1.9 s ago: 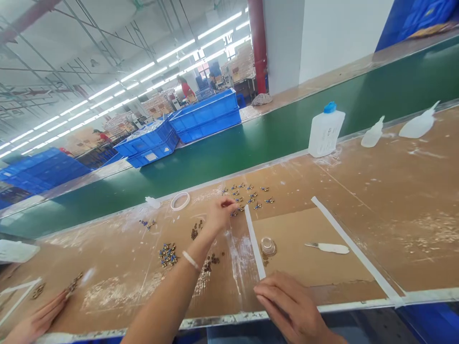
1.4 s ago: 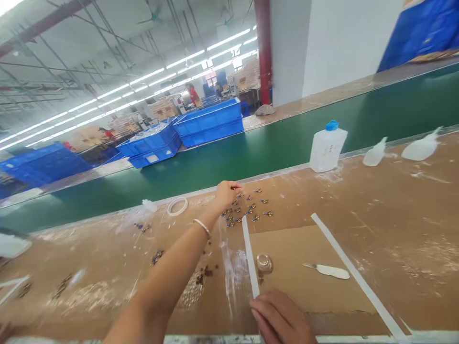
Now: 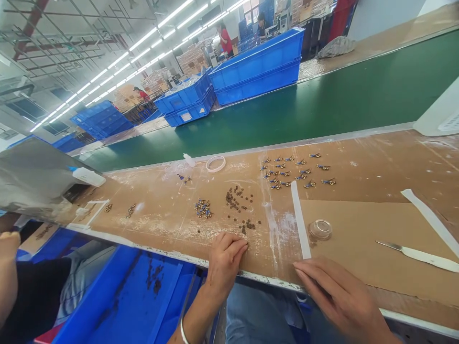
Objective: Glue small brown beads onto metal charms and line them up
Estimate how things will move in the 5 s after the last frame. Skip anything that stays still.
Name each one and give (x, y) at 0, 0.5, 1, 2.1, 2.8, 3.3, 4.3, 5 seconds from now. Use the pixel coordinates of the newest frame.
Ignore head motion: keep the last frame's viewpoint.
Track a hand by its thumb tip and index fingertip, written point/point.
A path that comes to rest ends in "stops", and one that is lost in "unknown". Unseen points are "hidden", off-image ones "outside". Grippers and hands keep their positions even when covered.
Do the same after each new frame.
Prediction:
blue and gold metal charm: hidden hidden (196, 206) (334, 214) (339, 215) (245, 237) (250, 240) (256, 237)
left hand: (246, 245)/(252, 243) (193, 209)/(195, 208) (197, 200)/(196, 199) (317, 217)/(313, 214) (317, 217)/(315, 217) (239, 239)/(231, 237) (243, 241)/(242, 240) (250, 241)/(251, 242)

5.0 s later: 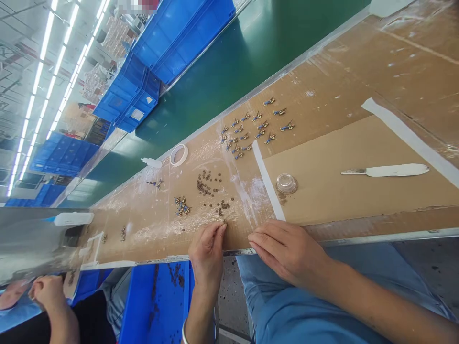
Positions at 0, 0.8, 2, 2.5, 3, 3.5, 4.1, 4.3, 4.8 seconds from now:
blue and gold metal charm: (224, 222) (241, 248) hidden (294, 104) stops
blue and gold metal charm: hidden hidden hidden hidden (179, 202) (233, 193) (279, 177) (283, 176) (287, 176)
left hand: (224, 226)/(226, 227) (236, 252)/(231, 247) unknown
right hand: (255, 243)/(249, 243) (249, 253)/(243, 255) (261, 230)/(250, 230) (260, 246)/(246, 240) (256, 240)/(246, 236) (257, 235)/(248, 235) (258, 230)/(259, 235) stops

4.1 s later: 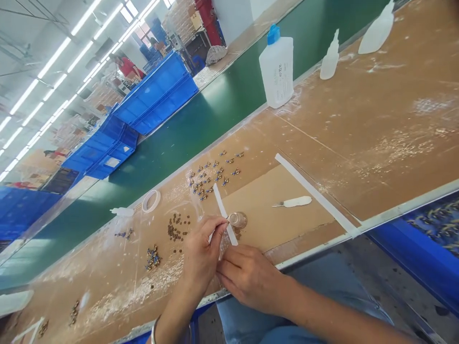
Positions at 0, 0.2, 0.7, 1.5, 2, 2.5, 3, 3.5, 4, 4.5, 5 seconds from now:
blue and gold metal charm: (228, 220) (230, 219) (232, 219) (178, 256) (179, 256) (180, 255) (180, 254) (179, 255) (181, 255) stops
left hand: (223, 224)/(230, 223) (225, 221)/(232, 222) (224, 222)/(230, 223) (172, 259)/(177, 258) (175, 256)/(180, 257) (175, 256)/(180, 258) (174, 257)/(180, 257) (173, 257)/(179, 258) (176, 257)/(182, 256) stops
right hand: (220, 272)/(222, 277) (220, 272)/(222, 276) (219, 271)/(223, 276) (218, 276)/(212, 278) stops

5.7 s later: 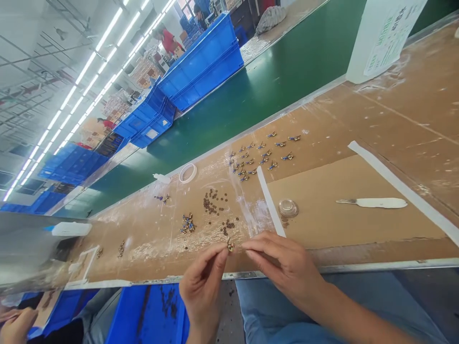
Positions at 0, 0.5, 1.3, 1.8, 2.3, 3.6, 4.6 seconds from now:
blue and gold metal charm: (230, 247) (234, 260) (243, 255) (235, 249) (236, 254) (236, 252) (244, 243)
left hand: (226, 251)/(226, 246) (233, 262)/(231, 257) (244, 262)/(240, 256) (235, 256)/(234, 250) (234, 260)/(234, 253) (234, 258)/(235, 252) (241, 246)/(245, 243)
right hand: (253, 253)/(243, 252) (247, 264)/(239, 265) (254, 258)/(244, 255) (258, 242)/(259, 255) (258, 241)/(261, 255) (268, 254)/(254, 250) (278, 253)/(265, 249)

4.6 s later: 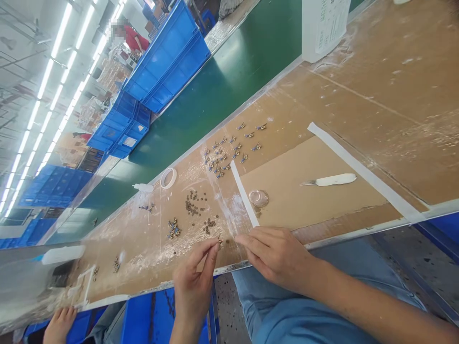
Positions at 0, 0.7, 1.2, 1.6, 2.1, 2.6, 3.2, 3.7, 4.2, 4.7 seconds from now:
blue and gold metal charm: (219, 242) (253, 193) (232, 209) (225, 241) (226, 242) (227, 239) (227, 244) (225, 258) (223, 263) (219, 267)
small brown bead: (227, 241) (227, 241) (227, 241) (227, 241) (227, 241) (227, 243) (228, 246) (227, 259) hidden hidden
left hand: (217, 245)/(221, 241) (244, 196)/(251, 198) (226, 215)/(232, 215) (221, 246)/(223, 244) (222, 245)/(226, 244) (222, 244)/(227, 243) (222, 250)/(226, 245) (222, 268)/(222, 260) (218, 273)/(224, 269) (214, 280)/(221, 274)
right hand: (249, 245)/(238, 244) (245, 243)/(242, 245) (246, 243)/(241, 244) (249, 245)/(241, 247) (250, 243)/(245, 250) (248, 243)/(245, 248) (246, 243)/(236, 243) (234, 258)/(231, 260) (235, 265)/(227, 266) (234, 263)/(222, 264)

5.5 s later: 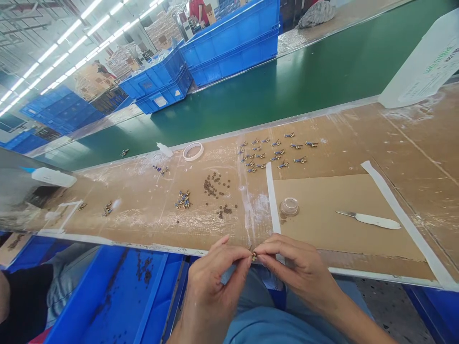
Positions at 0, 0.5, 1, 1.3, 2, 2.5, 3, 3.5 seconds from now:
blue and gold metal charm: (254, 256) (230, 213) (233, 164) stops
left hand: (247, 258)/(254, 262) (225, 213)/(229, 215) (233, 162)/(231, 164) (207, 176)/(210, 177) (197, 209)/(202, 208) (206, 211)/(210, 212) (223, 235)/(231, 230) (172, 208)/(177, 204)
right hand: (260, 253)/(254, 257) (270, 247)/(259, 237) (268, 246)/(255, 241) (270, 247)/(256, 241) (268, 252)/(255, 244) stops

